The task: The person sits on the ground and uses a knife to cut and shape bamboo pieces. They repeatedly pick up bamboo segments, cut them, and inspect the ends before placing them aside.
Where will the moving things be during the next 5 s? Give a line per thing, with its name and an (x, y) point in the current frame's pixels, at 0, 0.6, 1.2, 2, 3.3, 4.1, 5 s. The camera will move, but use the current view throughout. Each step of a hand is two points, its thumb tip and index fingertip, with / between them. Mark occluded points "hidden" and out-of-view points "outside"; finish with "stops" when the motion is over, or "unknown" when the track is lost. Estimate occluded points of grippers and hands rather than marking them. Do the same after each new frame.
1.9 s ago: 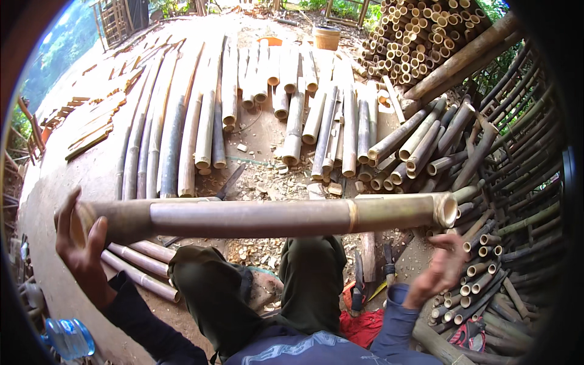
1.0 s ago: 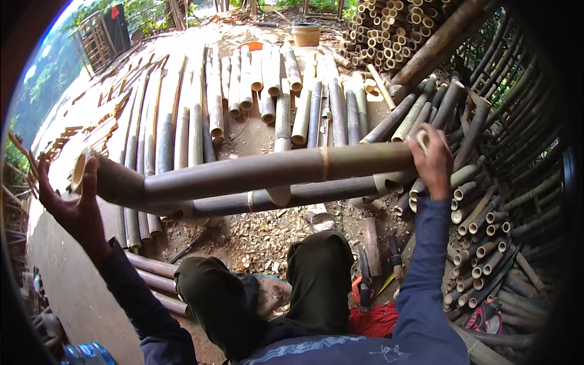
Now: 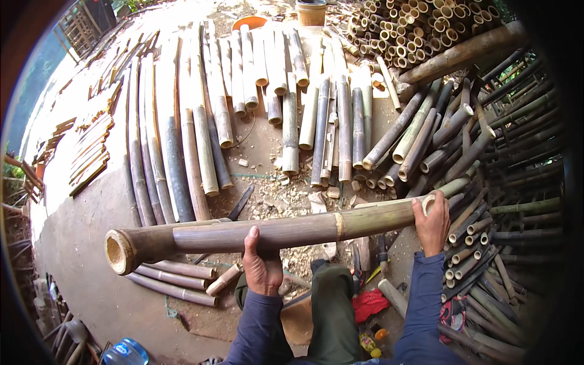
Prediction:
assembled bamboo frame: (278, 233) (299, 154) (389, 33) (378, 65) (400, 87) stops
left hand: (251, 229)/(253, 221) (351, 18)/(325, 35) outside (396, 30)/(392, 33) (206, 152)/(199, 154) (228, 316)/(224, 313) (235, 255)/(236, 252)
right hand: (417, 198)/(434, 191) (491, 270)/(486, 264) (444, 117)/(445, 128) (415, 113)/(420, 126) (285, 170)/(293, 177) (321, 286)/(323, 279) (348, 299)/(354, 296)

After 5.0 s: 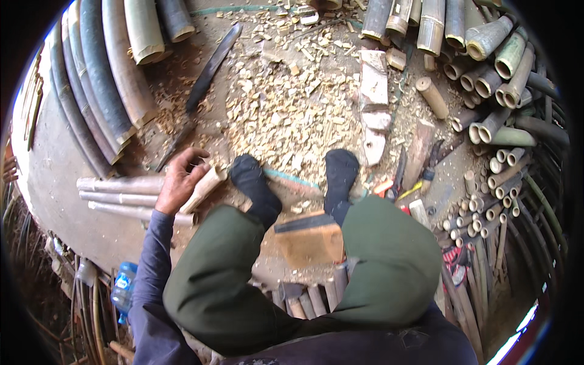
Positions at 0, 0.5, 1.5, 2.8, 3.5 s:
left hand: (207, 168)/(209, 160) (215, 203)/(214, 196) (274, 224)/(268, 210) (220, 179)/(214, 170) (415, 127)/(407, 75)
right hand: (376, 221)/(382, 213) (356, 186)/(362, 177) (311, 175)/(316, 170) (476, 115)/(467, 108) (425, 181)/(431, 155)

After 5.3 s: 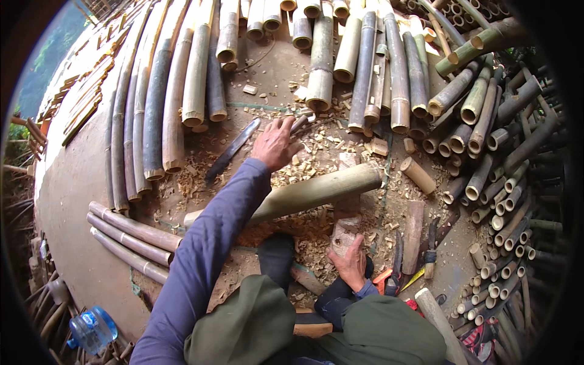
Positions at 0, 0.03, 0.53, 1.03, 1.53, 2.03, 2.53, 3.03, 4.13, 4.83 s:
thick pale green bamboo segment: (287, 199) (287, 199) (264, 209) (255, 211) (261, 216) (261, 216) (262, 216) (264, 217) (263, 218) (260, 221)
narrow hand saw: (397, 263) (397, 263) (397, 263) (397, 265) (351, 207) (340, 197) (354, 203) (343, 205) (357, 210) (341, 195)
notched wooden block: (347, 210) (350, 211) (334, 216) stops
left hand: (305, 159)/(296, 136) (319, 168)/(310, 137) (247, 216)/(257, 194) (257, 223)/(260, 194) (269, 233)/(273, 199) (267, 234)/(270, 204) (266, 231)/(268, 204) (271, 227)/(270, 205) (271, 225)/(269, 201) (270, 222)/(266, 204)
right hand: (331, 250)/(358, 236) (333, 250)/(360, 237) (326, 254)/(345, 239) (389, 291)/(401, 281) (361, 246)/(371, 229) (354, 238)/(363, 227) (360, 240)/(372, 227) (356, 238)/(364, 226) (358, 238)/(370, 228) (354, 240)/(367, 224)

